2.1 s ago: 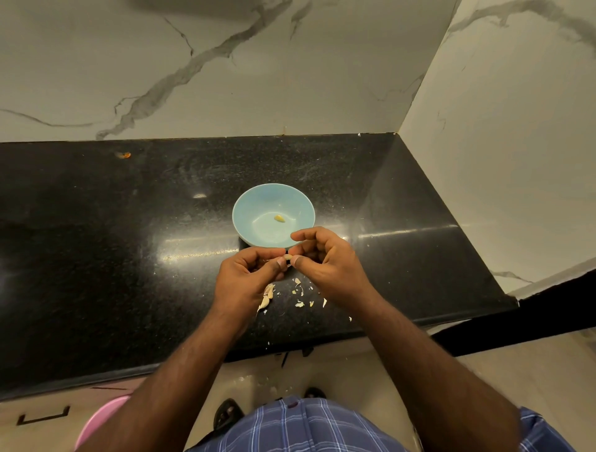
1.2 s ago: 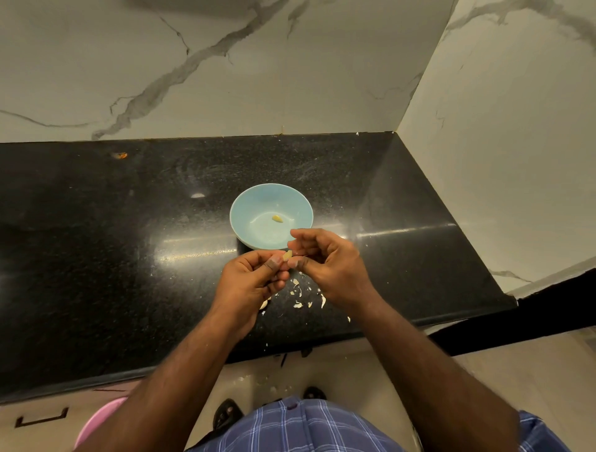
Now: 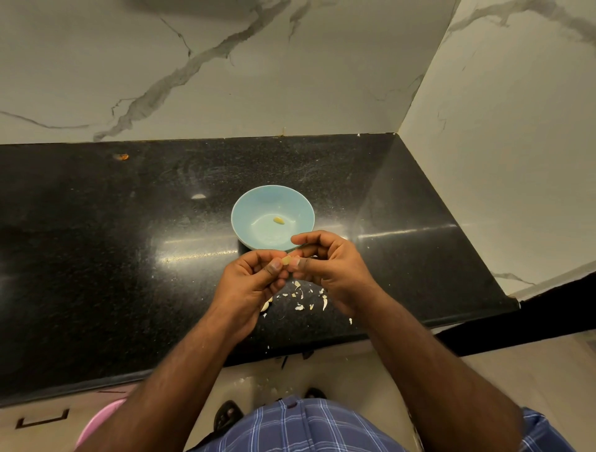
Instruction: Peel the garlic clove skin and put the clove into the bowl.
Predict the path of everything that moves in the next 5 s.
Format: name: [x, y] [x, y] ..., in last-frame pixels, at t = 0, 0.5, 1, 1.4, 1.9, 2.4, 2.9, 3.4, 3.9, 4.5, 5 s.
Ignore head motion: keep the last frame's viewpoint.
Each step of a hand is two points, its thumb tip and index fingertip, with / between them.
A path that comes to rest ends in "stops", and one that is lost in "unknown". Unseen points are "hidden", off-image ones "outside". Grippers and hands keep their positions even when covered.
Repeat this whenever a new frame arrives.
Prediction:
right hand: [292, 265]/[293, 242] [295, 269]/[294, 253] [305, 255]/[299, 251] [293, 270]/[282, 253] [293, 260]/[289, 257] [290, 261]/[285, 265] [288, 255]/[291, 245] [293, 262]/[292, 247] [312, 262]/[302, 255] [303, 255]/[302, 246] [286, 268]/[288, 272]

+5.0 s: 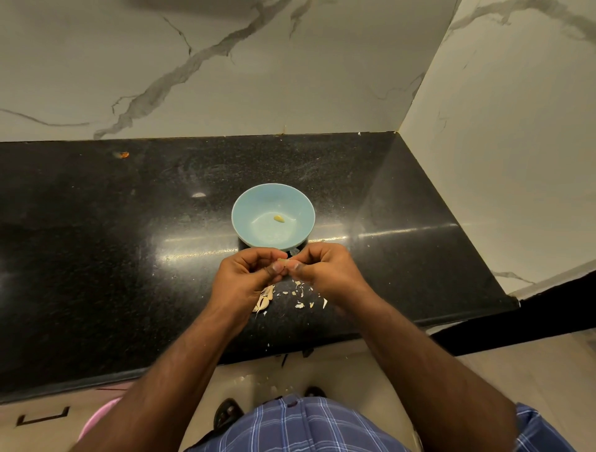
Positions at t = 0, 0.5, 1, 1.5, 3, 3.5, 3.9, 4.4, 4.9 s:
left hand: [281, 267]/[284, 257] [281, 264]/[283, 256] [281, 262]/[281, 258] [269, 274]/[282, 258] [279, 263]/[277, 249] [276, 267]/[275, 259] [279, 264]/[277, 264] [287, 263]/[291, 270] [280, 262]/[286, 273]
right hand: [287, 266]/[288, 270] [291, 260]/[290, 266] [291, 257]/[290, 264] [292, 256]/[285, 265] [302, 253]/[299, 246] [309, 257]/[306, 250] [286, 275]/[287, 267] [288, 275]/[290, 264] [290, 270]/[289, 262]

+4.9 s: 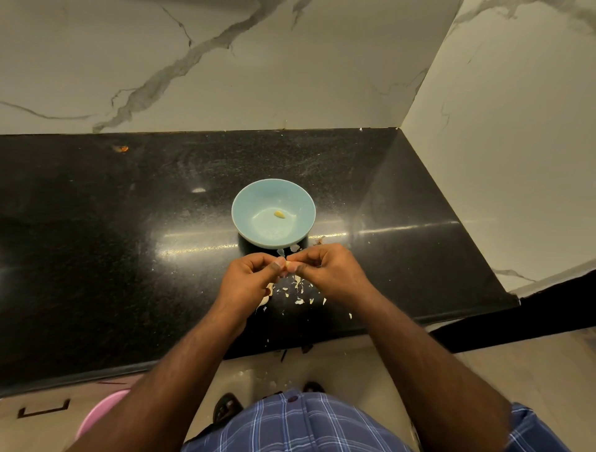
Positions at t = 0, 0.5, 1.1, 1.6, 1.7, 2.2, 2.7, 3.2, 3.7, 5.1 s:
small garlic clove: [285, 267] [303, 246] [279, 238] stops
small garlic clove: hidden hidden hidden hidden hidden hidden hidden hidden [271, 295] [282, 266]
garlic skin scraps: [302, 287] [302, 287] [302, 287] [302, 287] [302, 287] [336, 267] [305, 263] [317, 260] [317, 260] hidden
left hand: [280, 258]/[286, 269] [256, 263]/[262, 259] [260, 274]/[262, 264] [261, 275]/[263, 264] [259, 273]/[261, 263] [237, 270]/[243, 260] [228, 275]/[236, 262] [230, 272]/[236, 262] [233, 271]/[238, 261] [288, 264]/[279, 266]
right hand: [290, 266]/[289, 259] [307, 245]/[305, 239] [307, 225]/[306, 222] [346, 290]/[342, 293] [345, 302]/[340, 304] [317, 296]/[307, 286] [299, 268]/[293, 261] [268, 300]/[264, 295] [272, 298]/[268, 290] [284, 264]/[283, 255]

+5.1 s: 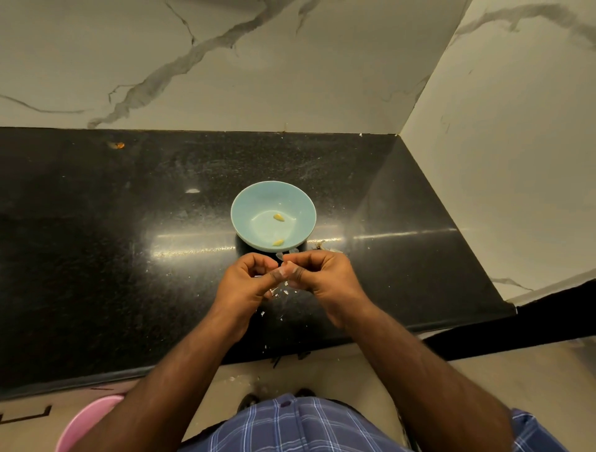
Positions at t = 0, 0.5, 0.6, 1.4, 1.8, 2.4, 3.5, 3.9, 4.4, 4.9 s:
small garlic clove: [283, 269] [285, 265] [285, 264] [288, 261] [285, 260] [289, 264] [290, 269] [287, 267] [290, 263] [280, 253]
left hand: [290, 268]/[280, 269] [292, 266]/[284, 262] [292, 265]/[284, 262] [283, 265]/[283, 261] [282, 263]/[282, 258] [283, 274]/[287, 258] [284, 278]/[289, 271] [283, 276]/[291, 272] [283, 269]/[290, 256] [276, 258]/[277, 248]
right hand: [286, 268]/[284, 259] [286, 266]/[285, 262] [286, 265]/[286, 261] [286, 268]/[286, 260] [289, 262]/[285, 254] [290, 264]/[292, 254] [291, 271]/[296, 258] [283, 265]/[295, 252] [294, 262]/[298, 252] [311, 259]/[306, 253]

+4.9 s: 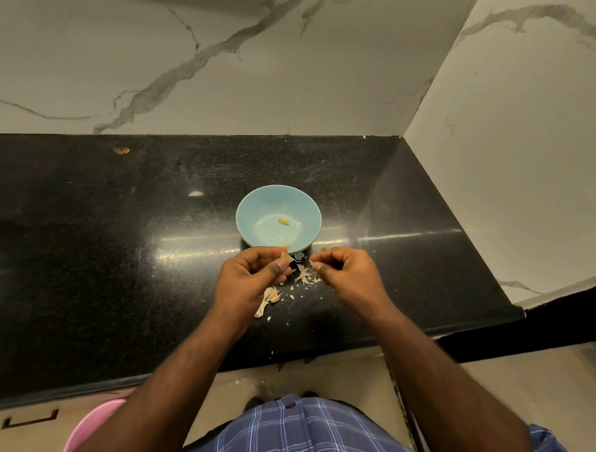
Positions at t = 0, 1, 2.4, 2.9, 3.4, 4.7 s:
right hand: [317, 264]/[312, 258] [290, 268]/[291, 268] [300, 254]/[296, 260] [303, 248]/[299, 241] [299, 258]/[301, 241] [295, 263]/[301, 248]

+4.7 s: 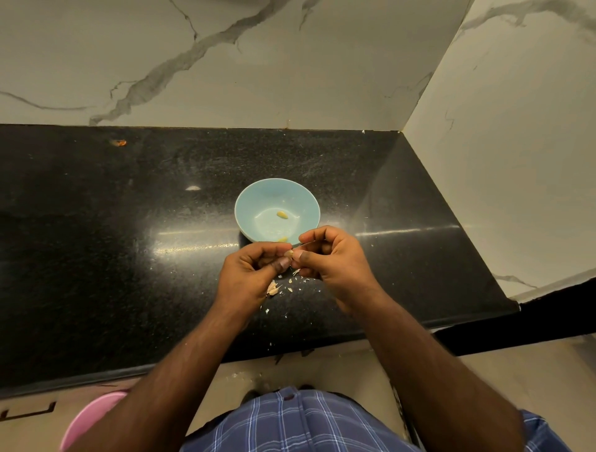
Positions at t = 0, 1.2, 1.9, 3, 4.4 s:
left hand: [288, 262]/[290, 247] [283, 254]/[286, 252] [283, 248]/[282, 243] [284, 250]/[283, 243] [286, 260]/[291, 254]
right hand: [294, 255]/[300, 241] [290, 257]/[289, 246] [297, 248]/[295, 236] [299, 249]/[299, 233] [299, 259]/[299, 249]

